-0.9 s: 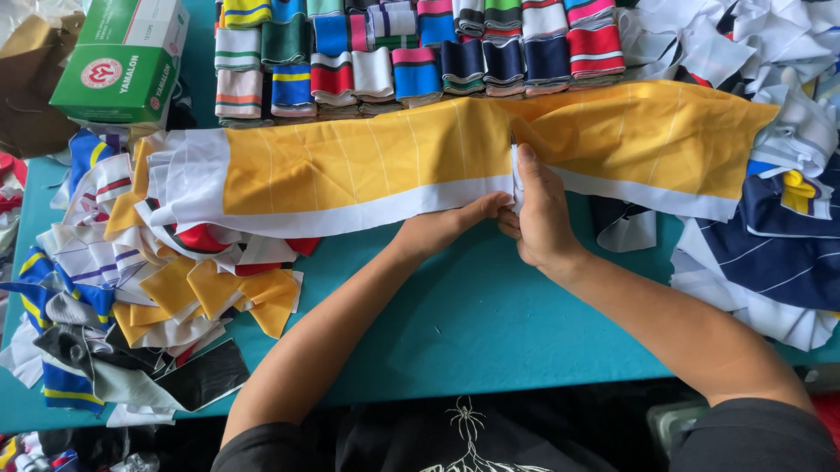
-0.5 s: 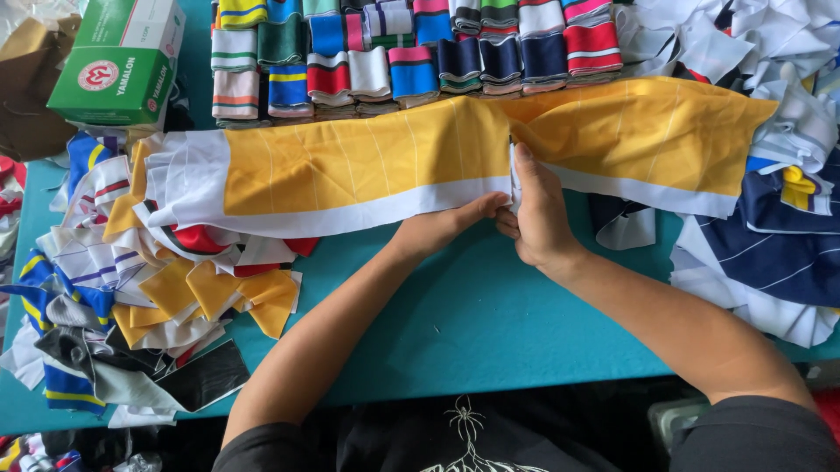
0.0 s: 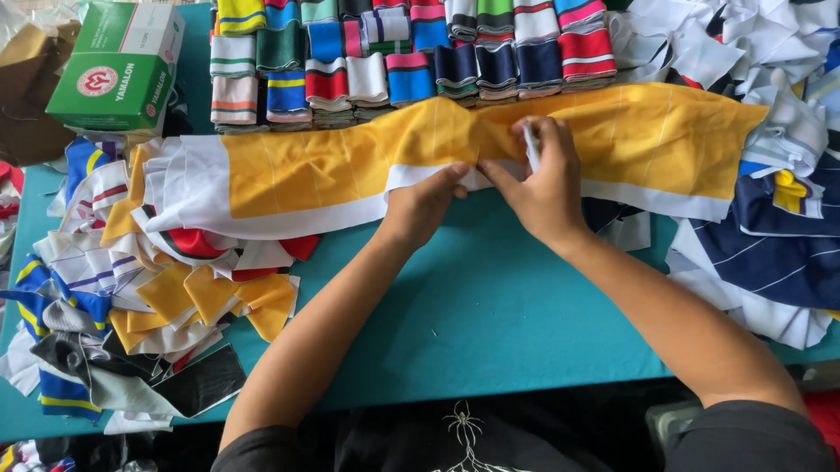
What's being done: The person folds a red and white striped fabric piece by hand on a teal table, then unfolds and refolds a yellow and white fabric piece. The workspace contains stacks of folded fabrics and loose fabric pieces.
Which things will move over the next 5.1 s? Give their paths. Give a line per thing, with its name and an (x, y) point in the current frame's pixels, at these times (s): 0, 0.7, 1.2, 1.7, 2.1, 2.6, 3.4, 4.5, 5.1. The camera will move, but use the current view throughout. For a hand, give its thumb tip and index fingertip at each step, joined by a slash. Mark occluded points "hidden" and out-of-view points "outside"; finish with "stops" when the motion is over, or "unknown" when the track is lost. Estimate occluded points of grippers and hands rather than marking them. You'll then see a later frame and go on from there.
yellow and white fabric piece: (472, 147) (464, 143) (449, 120) (460, 153) (463, 154) (464, 140) (460, 138) (455, 151) (458, 149)
white-handled thread snips: (532, 147) (509, 149) (540, 115) (608, 90) (545, 135) (514, 157) (482, 182) (497, 211) (495, 204)
left hand: (465, 161)/(466, 166) (439, 121)/(416, 123) (314, 105)/(330, 90) (485, 254)/(491, 259) (464, 185)/(434, 170) (434, 168)/(450, 151) (450, 169)/(448, 166) (460, 188)/(470, 197) (464, 191)/(475, 198)
right hand: (483, 156)/(518, 139) (501, 141)/(496, 142) (547, 131)/(535, 109) (619, 113)/(604, 79) (528, 157)/(538, 130) (503, 173)/(506, 151) (484, 161)/(469, 191) (493, 182)/(481, 220) (493, 177)/(486, 223)

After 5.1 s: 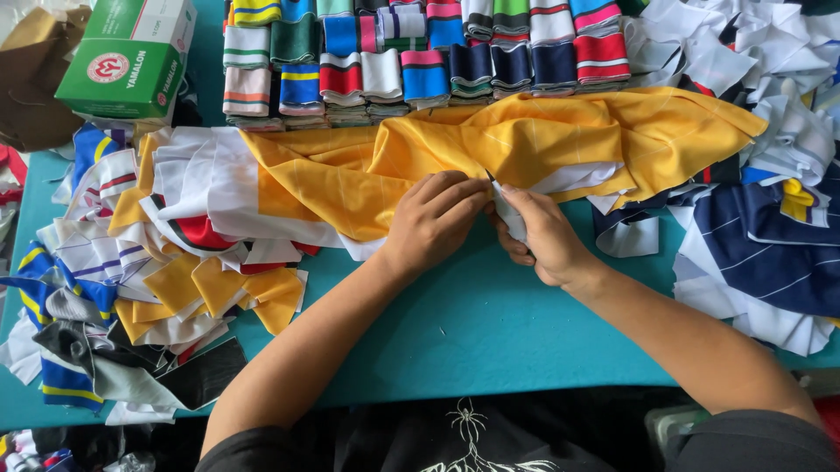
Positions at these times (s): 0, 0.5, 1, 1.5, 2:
left hand: (477, 194)/(488, 201) (479, 197)/(467, 197) (478, 186)/(466, 187) (480, 193)/(465, 157) (476, 191)/(469, 160)

